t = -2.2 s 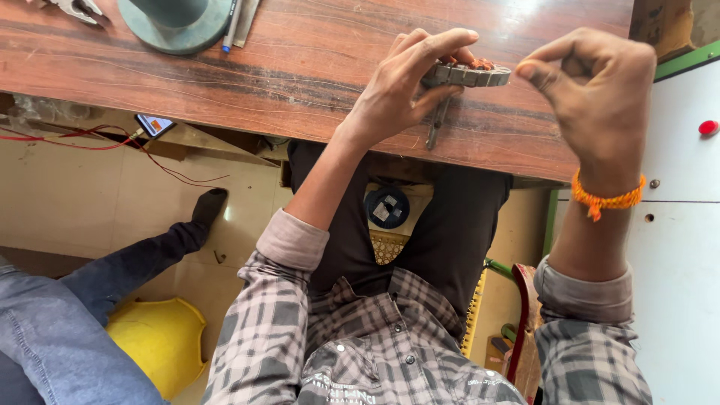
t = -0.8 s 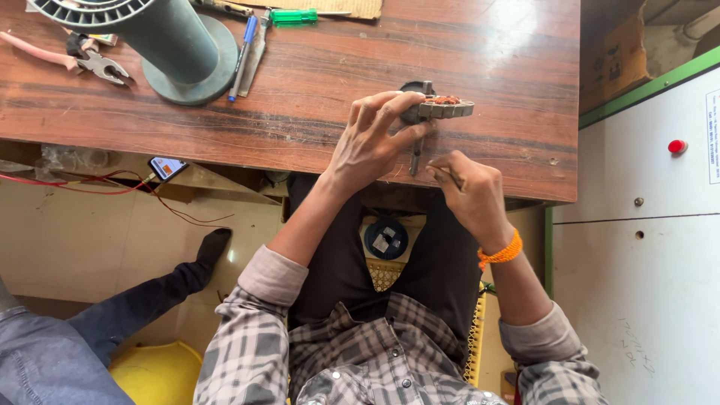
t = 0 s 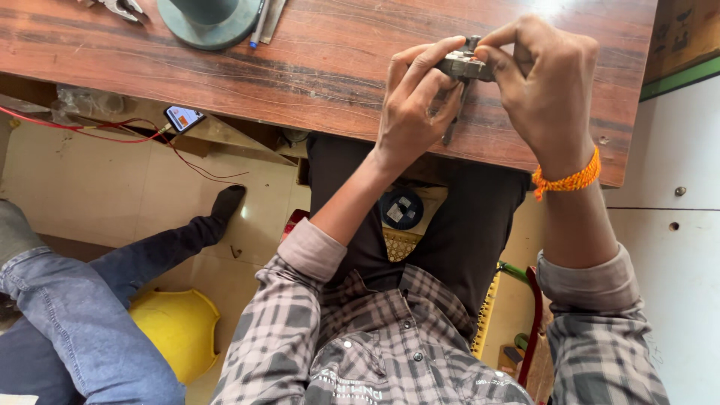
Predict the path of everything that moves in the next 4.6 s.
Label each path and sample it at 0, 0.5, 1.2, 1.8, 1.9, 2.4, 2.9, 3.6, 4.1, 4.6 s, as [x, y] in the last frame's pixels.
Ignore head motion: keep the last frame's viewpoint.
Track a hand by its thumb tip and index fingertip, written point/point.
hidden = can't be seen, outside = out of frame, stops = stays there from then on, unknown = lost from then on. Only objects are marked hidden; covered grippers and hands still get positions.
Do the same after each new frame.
thin copper wire: [475, 51] [490, 35] [520, 30] [486, 95] [471, 104] [457, 127] [486, 138] [473, 42] [487, 38] [506, 27]
left hand: [461, 86]/[448, 91] [466, 77]/[454, 86] [474, 87]/[486, 44] [469, 92]/[492, 47] [468, 91]/[491, 49] [448, 89]/[480, 78] [452, 110]/[463, 93] [469, 86]/[461, 87] [465, 80]/[453, 86] [470, 89]/[477, 42]
right hand: [482, 40]/[489, 42] [503, 31]/[506, 28] [528, 23]/[538, 20] [487, 89]/[493, 86] [475, 103]/[477, 100] [466, 130]/[462, 128] [489, 141]/[496, 138] [482, 36]/[486, 34] [496, 26]/[503, 24] [517, 18]/[524, 18]

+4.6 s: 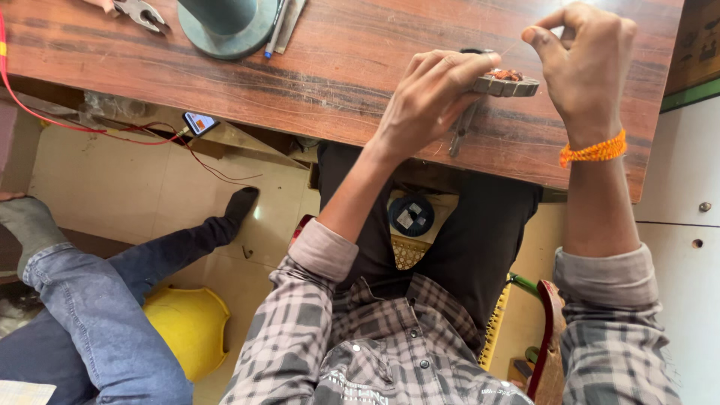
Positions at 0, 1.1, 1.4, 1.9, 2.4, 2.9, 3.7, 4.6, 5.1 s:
thin copper wire: [521, 38] [470, 131] [465, 147] [485, 147] [485, 58] [513, 50] [483, 114] [496, 96] [487, 62]
left hand: [482, 100]/[489, 54] [474, 106]/[495, 84] [453, 115]/[477, 108] [482, 119]/[470, 106] [478, 92]/[465, 93] [488, 99]/[490, 81] [479, 95]/[489, 65] [476, 112]/[465, 109] [478, 112]/[466, 116]
right hand: [532, 29]/[539, 30] [472, 138]/[475, 136] [469, 153]/[467, 145] [490, 149]/[494, 143] [496, 48]/[497, 47] [522, 43]/[526, 41] [486, 116]/[485, 110] [502, 98]/[513, 97] [495, 55]/[499, 50]

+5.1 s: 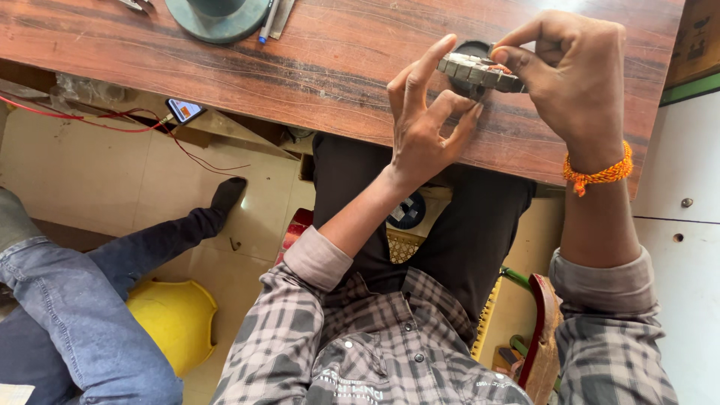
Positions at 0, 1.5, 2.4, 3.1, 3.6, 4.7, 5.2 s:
thin copper wire: [491, 55] [479, 137] [504, 146] [491, 52] [528, 25] [474, 130] [491, 146]
left hand: [478, 106]/[466, 110] [487, 99]/[492, 67] [478, 122]/[465, 112] [477, 107]/[468, 109] [483, 96]/[469, 93] [487, 96]/[496, 62] [475, 119]/[464, 107]
right hand: [500, 47]/[504, 43] [490, 132]/[494, 126] [510, 153]/[509, 139] [504, 46]/[504, 39] [539, 19]/[541, 19] [477, 135]/[481, 130] [498, 153]/[498, 136]

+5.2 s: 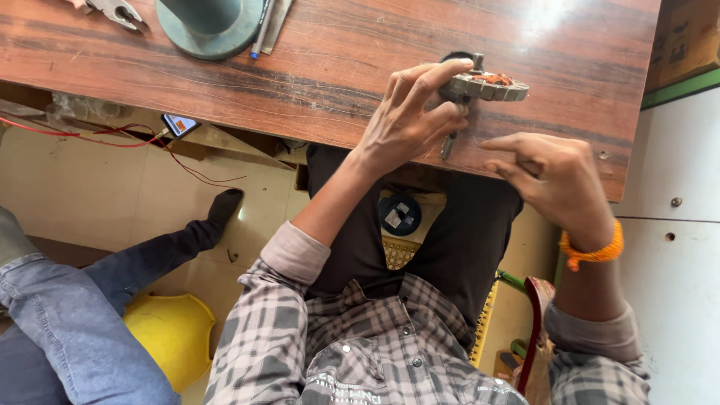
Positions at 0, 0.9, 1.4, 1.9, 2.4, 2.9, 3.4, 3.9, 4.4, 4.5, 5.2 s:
thin copper wire: [481, 152] [489, 65] [482, 65] [489, 49] [545, 72] [478, 158] [451, 159] [453, 158] [457, 159] [457, 159] [476, 167]
left hand: [465, 126]/[453, 115] [466, 112]/[453, 116] [469, 115]/[457, 120] [470, 101]/[458, 102] [472, 107]/[485, 75] [468, 121]/[481, 89] [461, 131]/[477, 104] [459, 116]/[474, 81] [453, 131]/[470, 124] [453, 131]/[470, 122] [463, 127]/[455, 128]
right hand: [488, 159]/[488, 142] [502, 61]/[502, 54] [495, 58]/[494, 53] [498, 41]/[502, 34] [553, 65]/[558, 59] [487, 153]/[489, 147] [462, 161]/[456, 156] [463, 160]/[460, 155] [467, 163]/[464, 157] [466, 164]/[463, 158] [483, 165]/[484, 158]

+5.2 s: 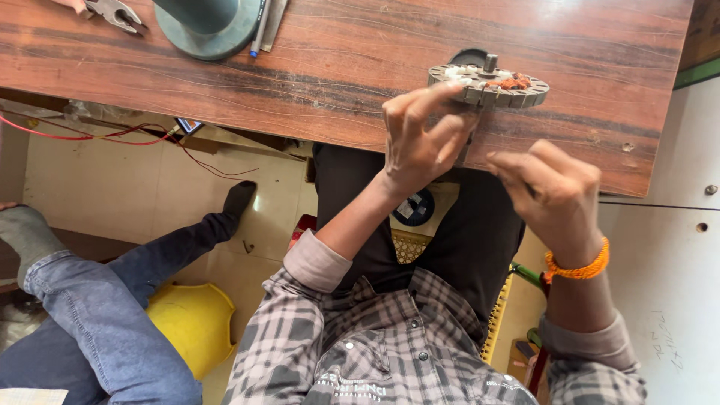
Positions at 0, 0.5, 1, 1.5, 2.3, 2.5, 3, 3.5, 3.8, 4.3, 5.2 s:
thin copper wire: [487, 162] [484, 83] [522, 40] [562, 86] [483, 136] [484, 151] [495, 86] [502, 76] [498, 76] [493, 72] [514, 50]
left hand: [475, 120]/[465, 121] [478, 115]/[467, 120] [480, 111]/[468, 114] [492, 109]/[498, 79] [479, 130]/[493, 117] [478, 128]/[476, 119] [478, 113]/[460, 117] [486, 116]/[469, 122] [483, 119]/[468, 124] [482, 119]/[469, 124] [496, 106]/[489, 105]
right hand: [495, 160]/[496, 153] [496, 76]/[501, 74] [530, 36]/[533, 33] [573, 80]/[582, 77] [485, 137]/[482, 134] [492, 155]/[490, 148] [504, 86]/[514, 82] [511, 69]/[515, 58] [508, 71]/[512, 61] [506, 66]/[509, 60] [535, 34]/[540, 28]

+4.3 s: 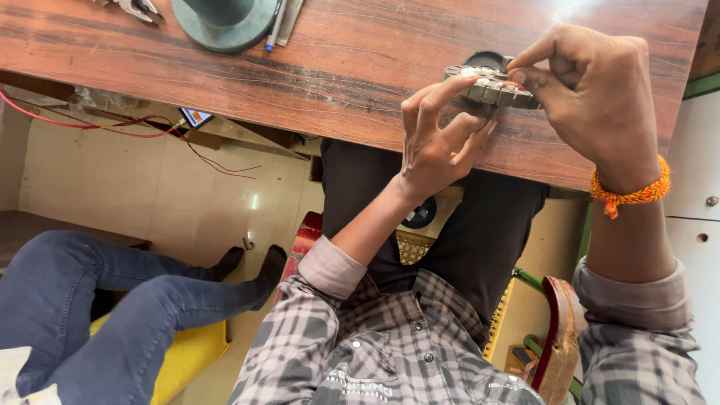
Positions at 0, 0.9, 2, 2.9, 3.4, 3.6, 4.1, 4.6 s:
thin copper wire: [506, 74] [526, 55] [503, 135] [470, 149] [474, 137] [466, 139] [466, 139] [519, 142]
left hand: [492, 122]/[479, 126] [506, 109]/[501, 107] [494, 112]/[516, 61] [515, 204]/[536, 131] [525, 385]/[548, 350] [564, 339]/[559, 328] [465, 143]/[486, 108] [474, 129]/[483, 108]
right hand: [520, 69]/[523, 63] [548, 40]/[553, 34] [514, 138]/[513, 131] [465, 140]/[466, 128] [481, 128]/[481, 122] [481, 135]/[481, 130] [477, 141]/[476, 137] [525, 139]/[525, 138]

